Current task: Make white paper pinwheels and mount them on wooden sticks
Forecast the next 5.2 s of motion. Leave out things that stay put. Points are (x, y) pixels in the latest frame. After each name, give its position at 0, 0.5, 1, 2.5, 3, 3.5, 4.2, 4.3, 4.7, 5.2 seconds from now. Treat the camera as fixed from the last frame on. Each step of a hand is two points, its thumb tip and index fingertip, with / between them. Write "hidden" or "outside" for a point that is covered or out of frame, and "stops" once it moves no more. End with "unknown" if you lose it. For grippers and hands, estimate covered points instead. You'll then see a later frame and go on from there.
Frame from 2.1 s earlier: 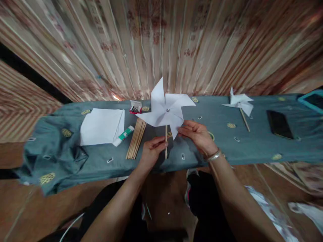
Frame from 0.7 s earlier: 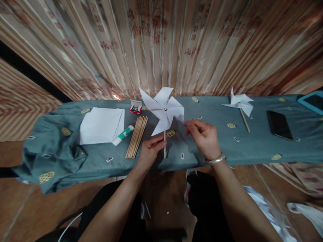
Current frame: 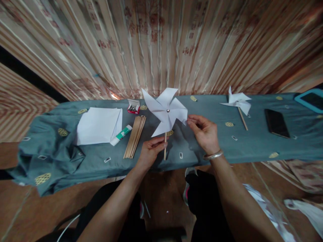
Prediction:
right hand: (187, 122)/(187, 118) (186, 122)/(188, 116) (183, 124)/(185, 119) (180, 128)/(181, 123) (178, 129)/(177, 131) (190, 119)/(191, 111) (184, 124)/(185, 119) (183, 125)/(184, 120) (176, 130)/(176, 125) (170, 136)/(170, 136)

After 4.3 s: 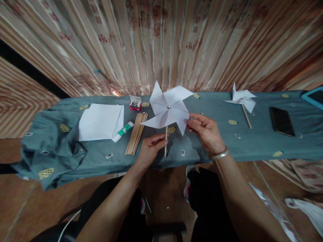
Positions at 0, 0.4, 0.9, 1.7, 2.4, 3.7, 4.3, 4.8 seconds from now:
white paper pinwheel on a wooden stick: (169, 109) (167, 108) (167, 108) (168, 109) (164, 106) (166, 106) (175, 106) (171, 102)
left hand: (170, 142)/(168, 135) (170, 141)/(168, 135) (169, 141)/(168, 138) (170, 142)/(168, 135) (167, 138)/(166, 132) (167, 136)/(167, 131) (173, 134)/(173, 131) (171, 131)/(171, 128)
right hand: (186, 121)/(187, 117) (179, 127)/(178, 122) (173, 132)/(172, 133) (190, 119)/(188, 114) (180, 121)/(175, 125) (196, 109)/(191, 115) (198, 106)/(199, 103) (190, 106)/(190, 105)

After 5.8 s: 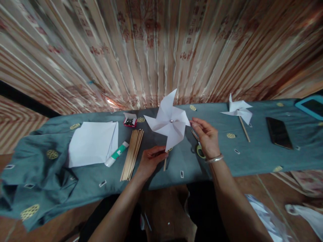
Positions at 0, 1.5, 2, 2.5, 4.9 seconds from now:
white paper pinwheel on a wooden stick: (171, 122) (159, 123) (150, 123) (153, 120) (233, 112)
left hand: (170, 154)/(169, 149) (169, 152)/(166, 145) (165, 149)/(162, 143) (167, 151)/(162, 142) (165, 159)/(163, 149)
right hand: (192, 124)/(193, 119) (165, 146)/(165, 145) (162, 158)/(162, 156) (166, 152)/(166, 153) (240, 132)/(249, 133)

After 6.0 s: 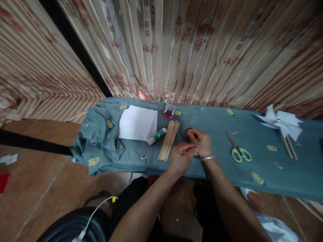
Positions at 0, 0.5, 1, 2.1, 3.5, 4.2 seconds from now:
square white paper sheet: (138, 124) (138, 124) (138, 124) (134, 124) (200, 139) (212, 140)
left hand: (198, 148)/(200, 148) (181, 141)/(175, 124) (181, 140)/(174, 123) unknown

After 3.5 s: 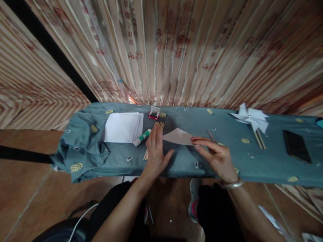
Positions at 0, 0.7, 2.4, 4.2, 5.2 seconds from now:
square white paper sheet: (178, 137) (191, 138) (197, 142) (192, 152) (197, 139)
left hand: (173, 148)/(162, 128) (176, 145)/(178, 145) (184, 147)/(183, 151) (181, 153)/(184, 149) (183, 144)/(182, 141)
right hand: (194, 146)/(192, 143) (217, 142)/(214, 136) (240, 169)/(232, 167) (127, 140)/(129, 141) (219, 143)/(218, 141)

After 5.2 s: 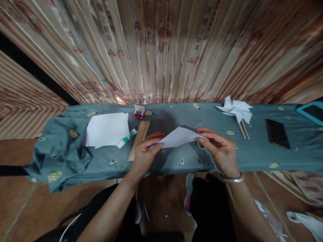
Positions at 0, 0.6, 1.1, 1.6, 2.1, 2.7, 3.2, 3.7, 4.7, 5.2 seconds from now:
square white paper sheet: (178, 137) (171, 149) (165, 147) (161, 146) stops
left hand: (164, 143)/(163, 140) (162, 160)/(166, 158) (157, 162)/(161, 159) (169, 174)/(170, 157) unknown
right hand: (198, 139)/(198, 137) (184, 160)/(179, 155) (178, 153)/(175, 151) (170, 140)/(168, 140) (169, 140)/(168, 140) (169, 139)/(167, 139) (168, 152)/(171, 139) (186, 146)/(188, 135) (191, 145)/(188, 135) (177, 147)/(175, 143)

